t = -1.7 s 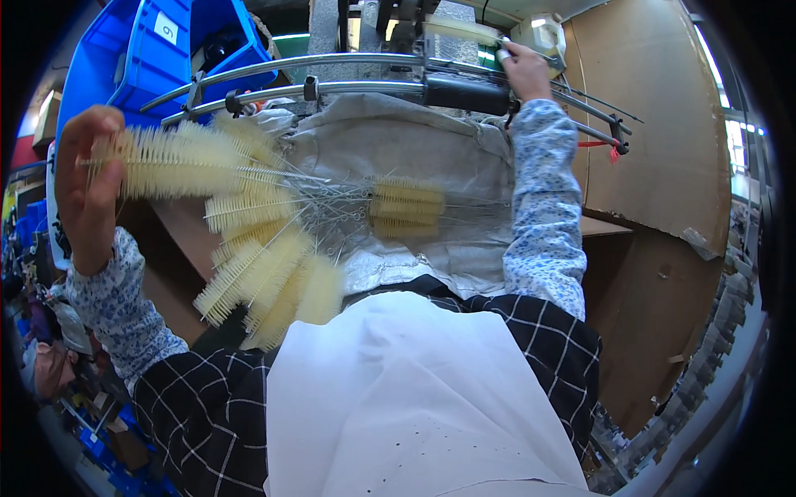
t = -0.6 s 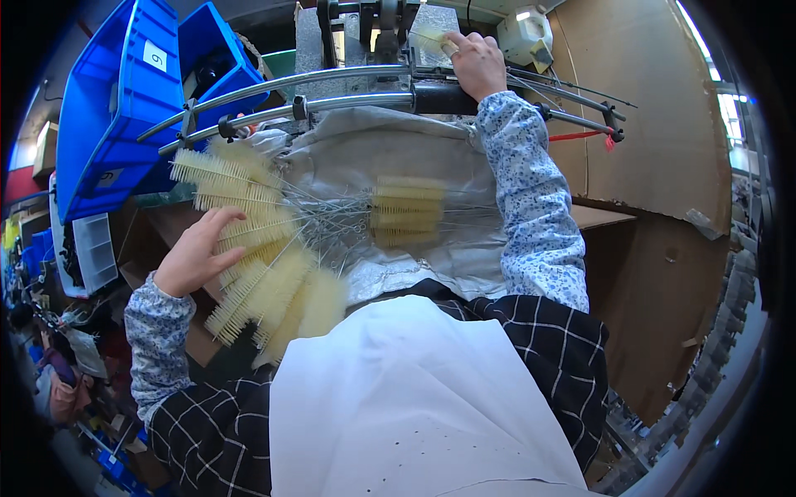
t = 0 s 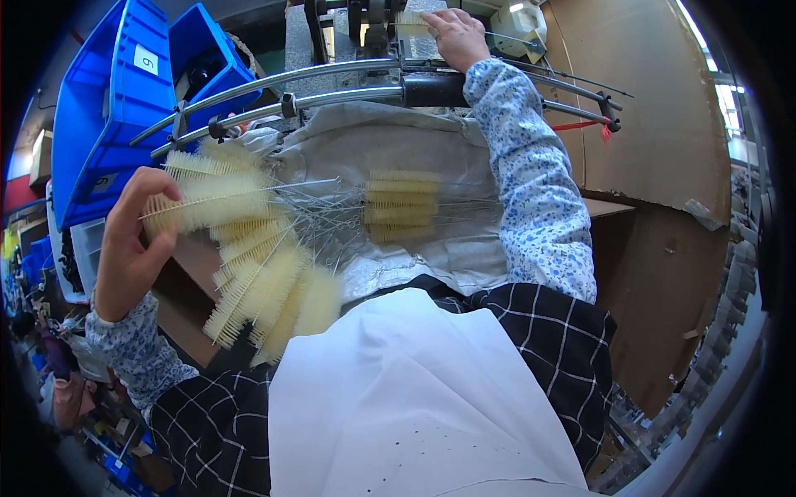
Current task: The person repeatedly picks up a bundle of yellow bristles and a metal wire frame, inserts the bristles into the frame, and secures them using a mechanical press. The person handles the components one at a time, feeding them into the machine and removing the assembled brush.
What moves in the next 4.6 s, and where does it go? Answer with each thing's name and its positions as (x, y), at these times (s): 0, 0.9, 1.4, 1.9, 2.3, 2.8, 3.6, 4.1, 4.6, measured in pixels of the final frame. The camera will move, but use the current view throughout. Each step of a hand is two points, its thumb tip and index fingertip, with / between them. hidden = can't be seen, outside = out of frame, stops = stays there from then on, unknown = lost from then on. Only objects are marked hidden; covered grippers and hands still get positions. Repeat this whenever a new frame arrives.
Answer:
sliding machine carriage with black sleeve: (442, 89) (346, 95) (437, 88) (436, 87) (436, 87) (436, 87) (442, 87) (336, 97) (443, 90)
yellow bottle brush: (420, 26) (340, 24) (427, 24) (464, 114) (421, 206) stops
yellow bottle brush: (209, 203) (217, 196) (200, 193) (291, 160) (374, 68) (415, 31) (429, 24) (337, 28) (432, 28)
yellow bottle brush: hidden hidden hidden hidden hidden (225, 202) (203, 163) (191, 169) (189, 171)
left hand: (163, 235)/(167, 201) (171, 224)/(183, 181) (159, 222)/(157, 195) (254, 175)/(261, 147) (236, 197)/(239, 148) (204, 227)/(195, 171) (174, 179)/(180, 146) (160, 183)/(163, 150) (155, 183)/(149, 159)
right hand: (430, 29)/(420, 13) (396, 37)/(395, 29) (471, 41)/(470, 28) (524, 102)/(509, 88) (418, 85)/(398, 67) (442, 40)/(425, 25) (471, 45)/(475, 27) (393, 40)/(393, 29) (473, 43)/(473, 33)

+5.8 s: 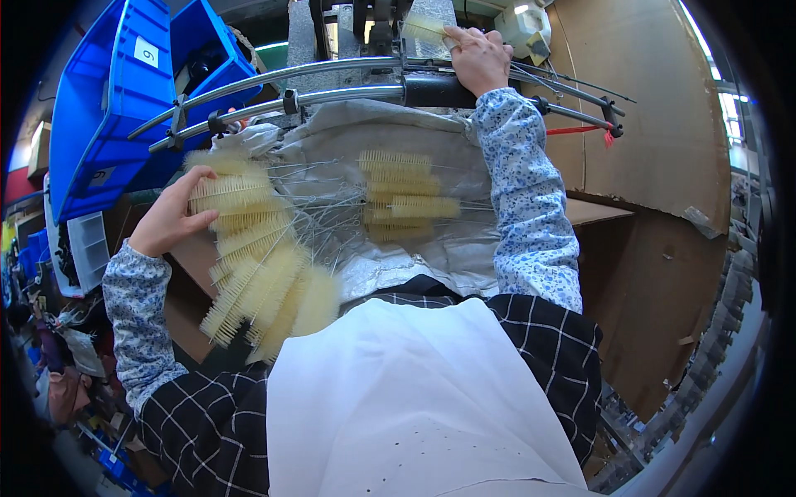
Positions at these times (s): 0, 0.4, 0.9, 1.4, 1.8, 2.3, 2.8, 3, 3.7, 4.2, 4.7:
sliding machine carriage with black sleeve: (446, 89) (446, 89) (446, 89) (411, 90) (351, 94) (447, 88) (447, 88) (447, 88) (447, 88) (447, 88) (427, 89)
yellow bottle brush: (429, 32) (427, 32) (433, 24) (403, 24) (349, 22) (445, 23) (402, 193) stops
yellow bottle brush: (233, 193) (203, 176) (200, 176) (185, 166) (204, 153) (225, 144) (361, 110) (373, 75) (429, 31) (422, 23) (420, 24)
yellow bottle brush: hidden hidden hidden hidden hidden hidden hidden hidden (234, 172) (221, 160) (201, 148)
left hand: (212, 213)/(210, 179) (166, 192)/(166, 157) (157, 200)/(156, 158) (146, 194)/(140, 154) (161, 179)/(157, 134) (165, 155)/(177, 103) (315, 122)/(326, 76) (261, 153)/(263, 108) (210, 174)/(203, 156) (195, 180)/(198, 156) (164, 162)/(162, 144)
right hand: (458, 45)/(447, 29) (455, 45)/(444, 30) (464, 39)/(473, 11) (449, 41)/(452, 27) (404, 36)/(407, 25) (503, 32)/(501, 25) (424, 123)/(409, 110) (409, 89)/(398, 73) (452, 42)/(441, 28) (451, 33)/(448, 10) (463, 44)/(465, 29)

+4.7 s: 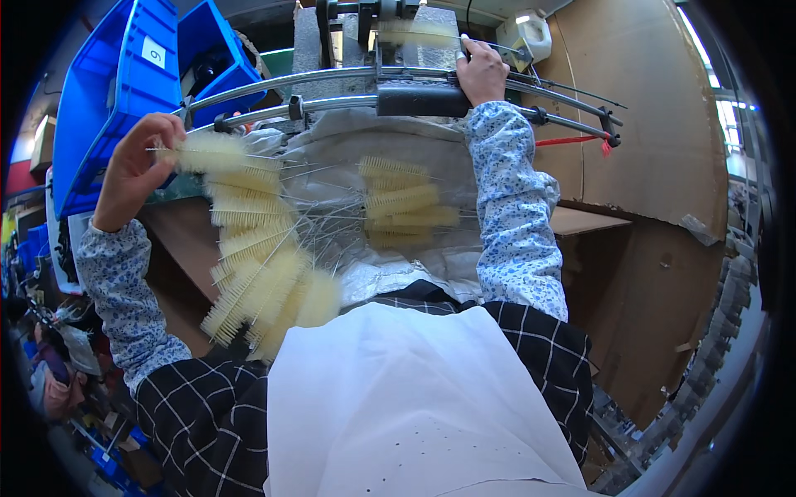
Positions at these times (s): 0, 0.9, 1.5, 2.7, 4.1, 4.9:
sliding machine carriage with black sleeve: (424, 99) (446, 100) stops
yellow bottle brush: (419, 35) (440, 35) (390, 180) (390, 180) hidden hidden
yellow bottle brush: (206, 153) (215, 135) (350, 142) (424, 32) (445, 34) (400, 200)
yellow bottle brush: (239, 298) (239, 298) hidden (218, 250) (233, 245) (397, 65)
left hand: (170, 164)/(169, 147) (162, 128)/(167, 113) (317, 136)/(321, 103) (179, 292)/(160, 263) (194, 288)/(175, 257) (281, 318)/(279, 266)
right hand: (461, 55)/(464, 40) (497, 43)/(498, 36) (372, 152)/(358, 129) (449, 39)/(442, 23) (498, 41)/(500, 34) (436, 98)/(421, 77)

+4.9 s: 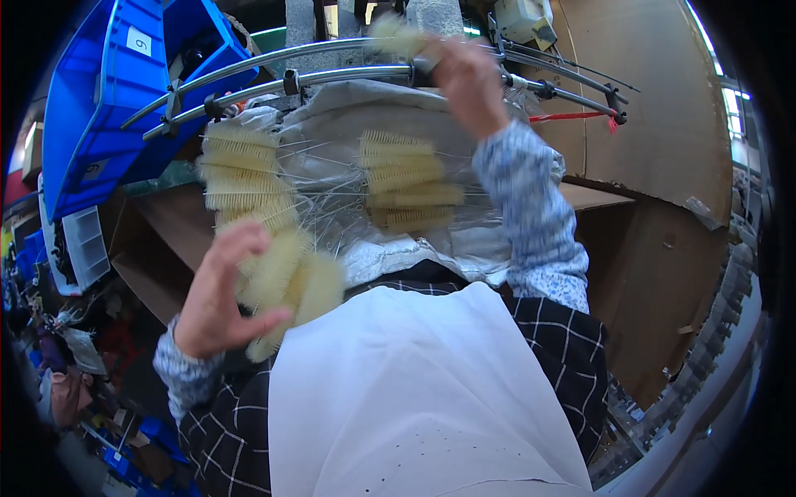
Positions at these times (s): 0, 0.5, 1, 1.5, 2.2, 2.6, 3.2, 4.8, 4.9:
sliding machine carriage with black sleeve: (453, 75) (453, 75) (453, 75) (427, 72) (435, 71) (457, 72) (457, 72) (451, 73) (438, 73)
yellow bottle brush: (400, 37) (434, 13) (433, 7) (421, 6) (426, 5) (465, 14) (424, 195) stops
yellow bottle brush: (274, 265) (267, 262) (239, 266) (223, 267) (220, 259) (238, 232) (365, 98) (442, 6) (429, 7)
yellow bottle brush: hidden hidden hidden hidden hidden hidden (258, 224) (191, 234) (194, 235)
left hand: (284, 303)/(280, 248) (247, 299)/(248, 282) (194, 306)/(168, 293) (171, 311)/(149, 296) (154, 311)/(138, 289) (173, 254)/(166, 222) (260, 246)/(243, 208) (149, 274)/(129, 255) (147, 279)/(127, 259)
right hand: (442, 71)/(426, 49) (455, 26)/(450, 10) (460, 19)/outside (466, 26)/(469, 10) (472, 26)/(474, 14) (523, 35)/(515, 23) (411, 100)/(401, 80) (484, 28)/(491, 13) (473, 27)/(478, 11)

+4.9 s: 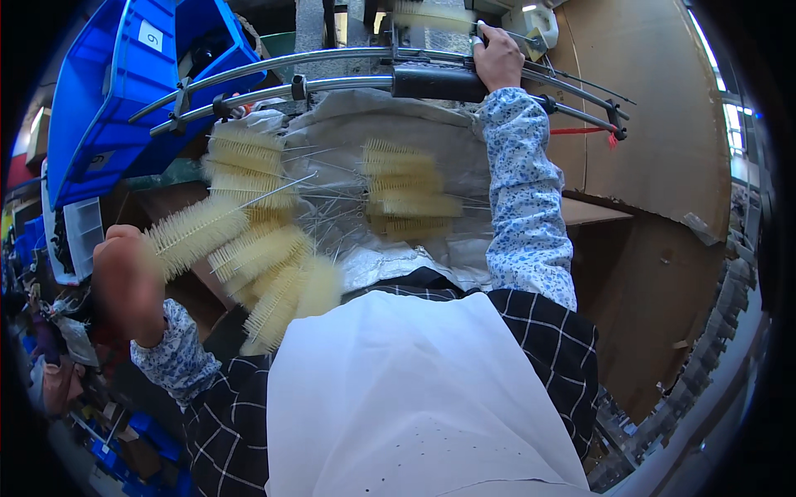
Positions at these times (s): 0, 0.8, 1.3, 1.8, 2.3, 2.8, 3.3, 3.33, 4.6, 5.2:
sliding machine carriage with black sleeve: (439, 83) (442, 82) (457, 84) stops
yellow bottle brush: (433, 17) (436, 17) (484, 60) (414, 197) (414, 197) (414, 197) (414, 197) (414, 197) (414, 197) hidden
yellow bottle brush: (195, 234) (183, 240) (265, 181) (426, 36) (438, 25) (435, 20) (448, 20) (445, 17) (455, 21) (403, 186)
yellow bottle brush: hidden hidden hidden (253, 189) (251, 194) (216, 199) (207, 200) (205, 199) (236, 173) (366, 86)
left hand: (148, 273)/(129, 253) (132, 276)/(120, 250) (198, 190)/(211, 151) (243, 202)/(237, 155) (227, 211)/(229, 183) (182, 224)/(182, 192) (169, 230)/(167, 196) (168, 231)/(166, 196) (177, 192)/(175, 168) (267, 221)/(265, 169)
right hand: (475, 39)/(480, 23) (480, 39)/(481, 26) (543, 89)/(531, 74) (447, 68)/(442, 47) (461, 39)/(457, 22) (454, 34)/(450, 15) (491, 43)/(497, 27) (489, 42)/(495, 26) (523, 39)/(514, 30) (414, 95)/(396, 73)

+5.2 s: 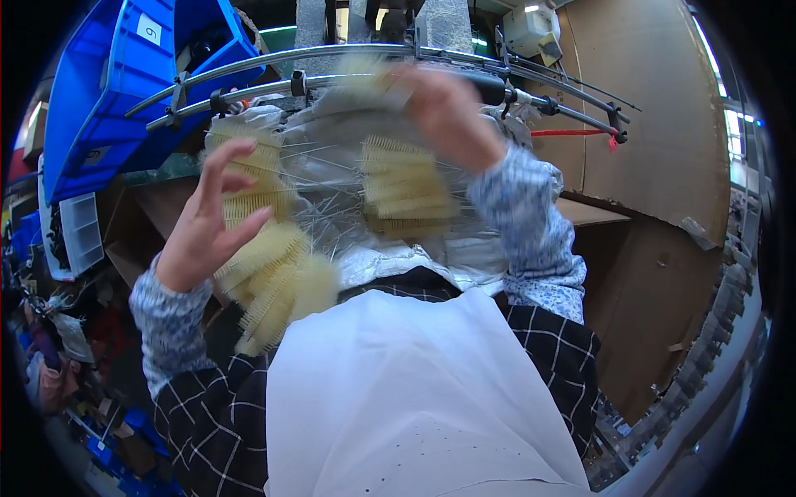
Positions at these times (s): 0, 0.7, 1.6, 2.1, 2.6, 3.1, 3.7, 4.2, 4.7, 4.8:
sliding machine carriage with black sleeve: (463, 83) (463, 83) (440, 80) (356, 78) (437, 82) (453, 82) (463, 85) stops
yellow bottle brush: (371, 82) (439, 22) (435, 15) (363, 8) (434, 16) (448, 18) (428, 142) (415, 157) stops
yellow bottle brush: (261, 252) (264, 237) (225, 219) (173, 231) (148, 227) (159, 219) (314, 164) (456, 31) (444, 24) (448, 23)
yellow bottle brush: hidden hidden hidden hidden (231, 222) (231, 222) (231, 222) (231, 222) (212, 224) (201, 222)
left hand: (266, 217)/(265, 164) (243, 249)/(251, 222) (194, 222)/(183, 199) (128, 249)/(109, 222) (101, 252)/(89, 230) (97, 244)/(87, 218) (258, 177)/(252, 137) (210, 246)/(201, 197) (168, 250)/(159, 226) (154, 253)/(142, 225)
right hand: (420, 93)/(402, 71) (462, 35)/(451, 19) (481, 40)/(484, 25) (413, 28)/(417, 13) (479, 41)/(481, 26) (495, 43)/(495, 28) (517, 120)/(501, 100) (480, 45)/(472, 29) (467, 36)/(461, 22) (469, 34)/(463, 19)

